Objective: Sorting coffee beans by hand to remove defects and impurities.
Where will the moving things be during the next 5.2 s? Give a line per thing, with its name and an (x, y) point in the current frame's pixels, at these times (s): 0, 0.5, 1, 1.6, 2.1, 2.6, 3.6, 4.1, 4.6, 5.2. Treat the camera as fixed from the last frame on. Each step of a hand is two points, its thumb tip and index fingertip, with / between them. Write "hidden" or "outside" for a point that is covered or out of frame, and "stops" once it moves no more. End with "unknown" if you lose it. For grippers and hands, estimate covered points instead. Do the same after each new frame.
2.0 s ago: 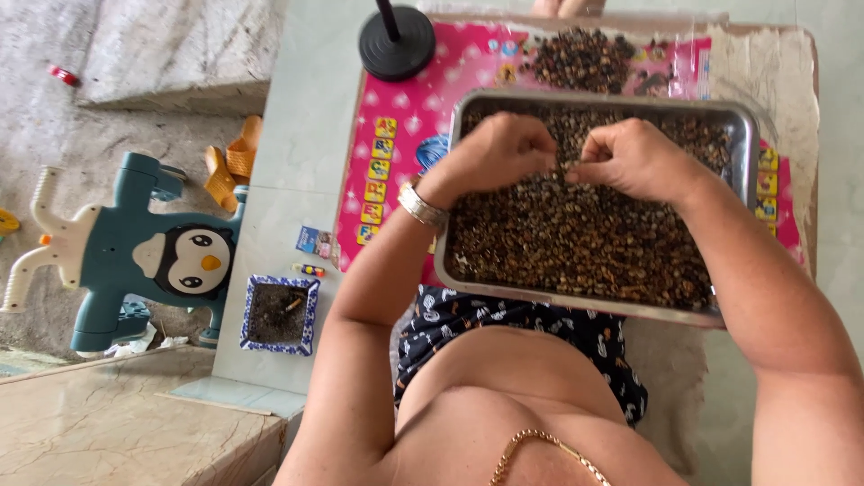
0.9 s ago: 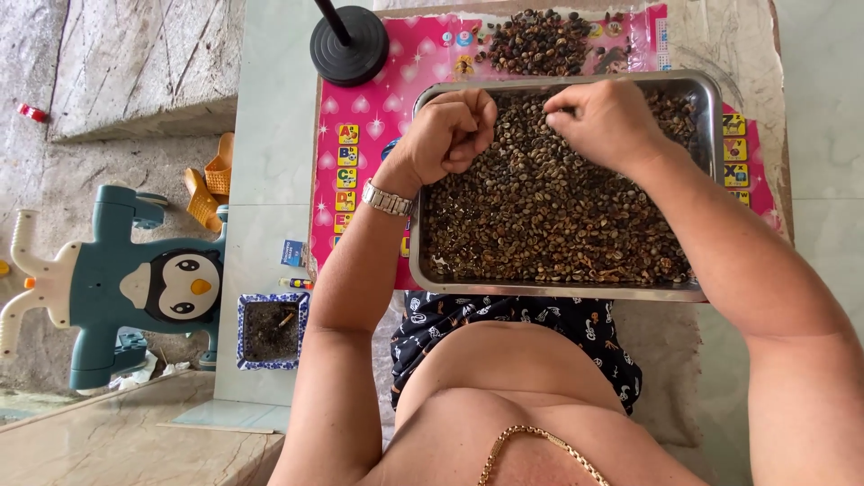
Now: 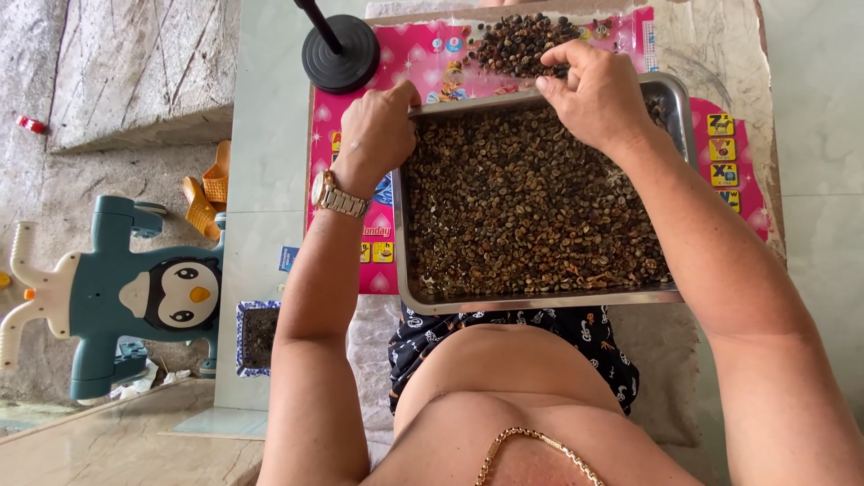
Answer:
left hand: (398, 114)/(412, 108) (498, 161)/(501, 156) (496, 142)/(498, 140) (499, 145)/(500, 145) (480, 147)/(485, 141) (498, 146)/(504, 142) (505, 163)/(502, 158) (486, 59)/(493, 91) (486, 31)/(464, 66) (491, 171)/(489, 167)
right hand: (546, 78)/(545, 61) (519, 128)/(523, 118) (547, 148)/(546, 149) (576, 122)/(570, 127) (543, 126)/(544, 116) (537, 125)/(550, 133) (529, 120)/(535, 140) (569, 34)/(560, 59) (547, 48)/(553, 57) (538, 134)/(543, 128)

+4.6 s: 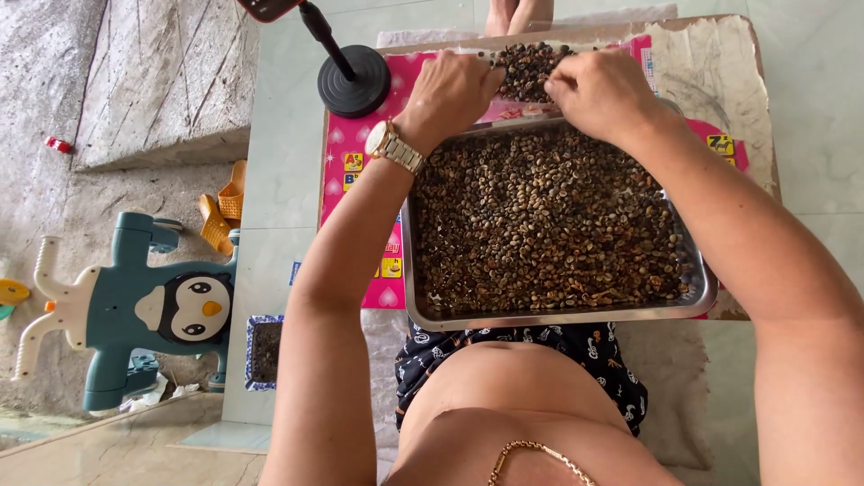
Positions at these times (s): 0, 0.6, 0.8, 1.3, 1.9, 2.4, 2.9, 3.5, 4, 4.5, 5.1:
left hand: (493, 67)/(471, 100) (498, 200)/(496, 196) (505, 237)/(504, 223) (520, 187)/(518, 185) (510, 209)/(506, 204) (516, 164)/(517, 178) (520, 191)/(520, 194) (479, 191)/(481, 189) (501, 198)/(507, 196) (500, 175)/(512, 177) (505, 173)/(508, 167)
right hand: (551, 83)/(558, 92) (543, 165)/(548, 159) (541, 226)/(547, 209) (546, 191)/(547, 188) (550, 177)/(545, 172) (556, 168)/(539, 178) (553, 198)/(556, 188) (573, 161)/(562, 164) (534, 197)/(534, 198) (560, 175)/(548, 164) (552, 180)/(549, 176)

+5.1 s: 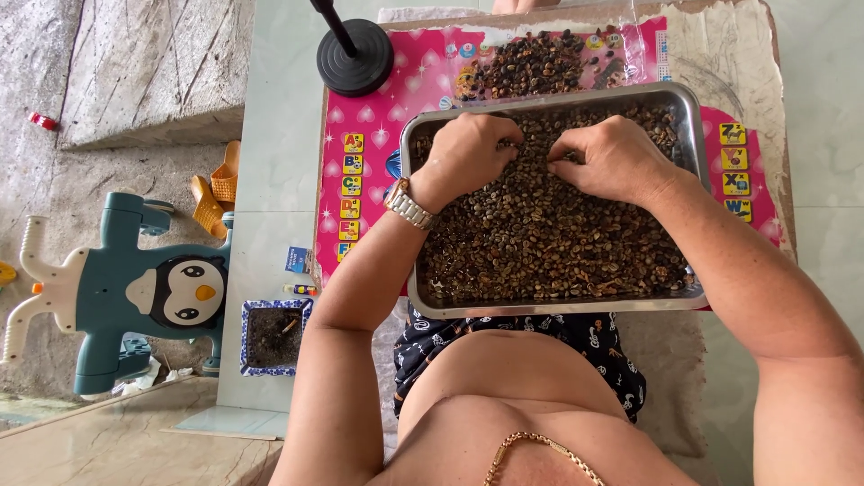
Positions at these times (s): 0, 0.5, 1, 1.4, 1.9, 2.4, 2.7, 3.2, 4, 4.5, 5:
left hand: (511, 153)/(514, 147) (506, 149)/(515, 151) (504, 173)/(505, 168) (510, 169)/(511, 174) (507, 148)/(509, 159) (506, 114)/(499, 135) (476, 29)/(501, 73) (533, 22)/(530, 30) (522, 133)/(528, 138) (512, 129)/(510, 129) (522, 132)/(516, 141)
right hand: (559, 162)/(556, 158) (554, 158)/(557, 151) (543, 156)/(545, 158) (582, 105)/(570, 113) (596, 68)/(550, 107) (581, 85)/(572, 109) (558, 112)/(551, 122) (607, 94)/(603, 95) (553, 134)/(551, 136) (570, 127)/(558, 124) (561, 145)/(564, 147)

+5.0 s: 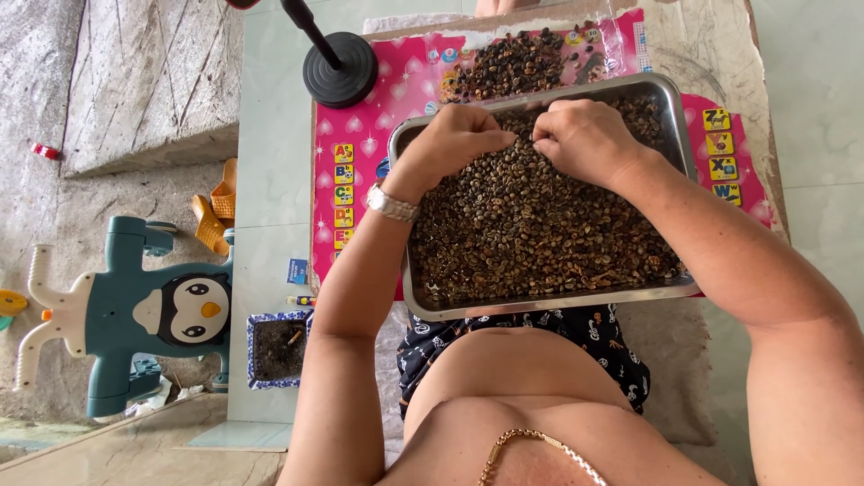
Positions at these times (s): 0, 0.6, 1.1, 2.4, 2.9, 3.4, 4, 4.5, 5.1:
left hand: (500, 134)/(496, 144) (510, 163)/(510, 160) (502, 171)/(498, 171) (507, 146)/(504, 144) (473, 110)/(481, 123) (496, 154)/(498, 146) (500, 142)/(504, 137) (491, 132)/(497, 135) (496, 143)/(501, 137)
right hand: (543, 143)/(546, 145) (549, 136)/(532, 140) (527, 160)/(524, 152) (535, 145)/(528, 136) (526, 152)/(528, 153) (538, 117)/(545, 139) (554, 100)/(549, 122) (548, 110)/(544, 122) (546, 137)/(546, 126)

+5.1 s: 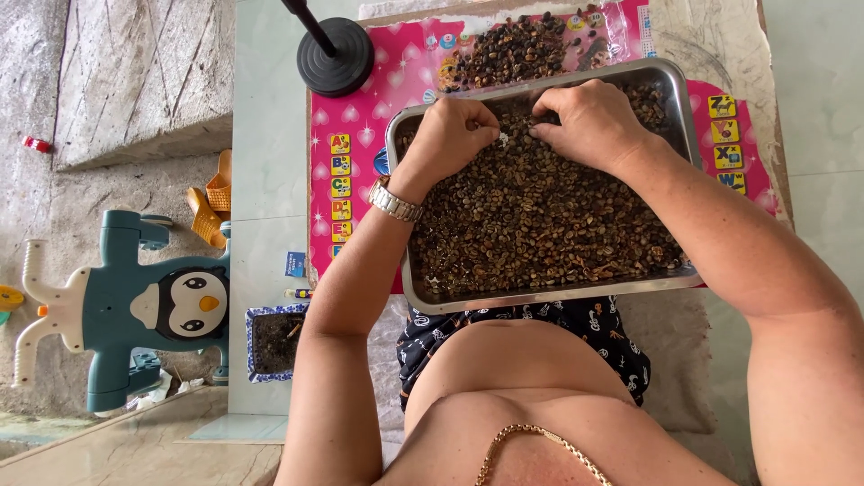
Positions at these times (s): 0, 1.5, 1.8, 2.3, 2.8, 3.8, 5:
left hand: (491, 135)/(496, 128) (490, 160)/(485, 162) (494, 160)/(493, 157) (500, 153)/(498, 150) (493, 174)/(489, 173) (498, 180)/(498, 177) (485, 170)/(483, 164)
right hand: (543, 127)/(543, 116) (527, 155)/(527, 153) (524, 155)/(525, 149) (528, 152)/(528, 146) (528, 166)/(527, 164) (523, 177)/(525, 170) (524, 152)/(531, 152)

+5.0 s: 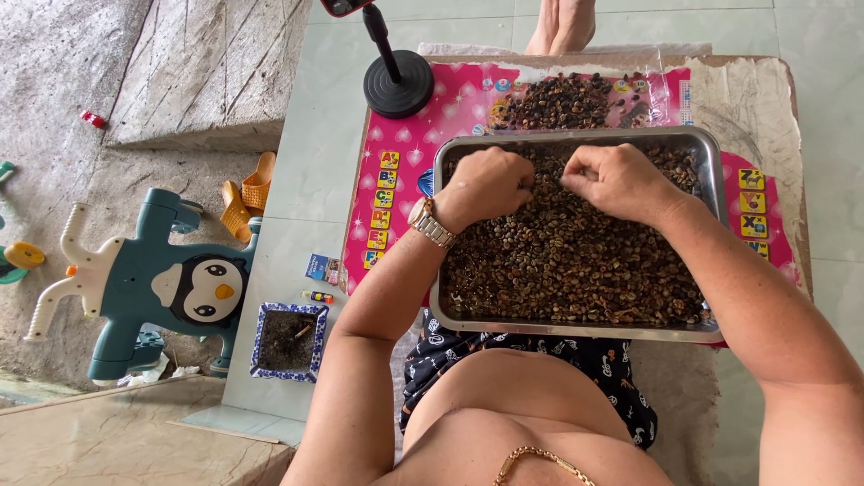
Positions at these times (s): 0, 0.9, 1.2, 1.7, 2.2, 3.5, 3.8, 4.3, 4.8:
handful of brown coffee beans: hidden hidden hidden hidden hidden hidden (582, 287) (571, 216) (569, 160)
left hand: (526, 196)/(524, 190) (518, 166)/(527, 169) (546, 164)/(551, 171) (537, 168)/(548, 168) (541, 182)/(542, 178) (541, 132)/(539, 131) (513, 288)/(509, 291) (541, 215)/(565, 214) (539, 152)/(546, 158)
right hand: (565, 184)/(572, 186) (609, 154)/(600, 152) (629, 147)/(619, 151) (598, 141)/(591, 159) (586, 166)/(592, 168) (655, 144)/(635, 123) (651, 299)/(643, 286) (601, 215)/(586, 211) (604, 155)/(592, 147)

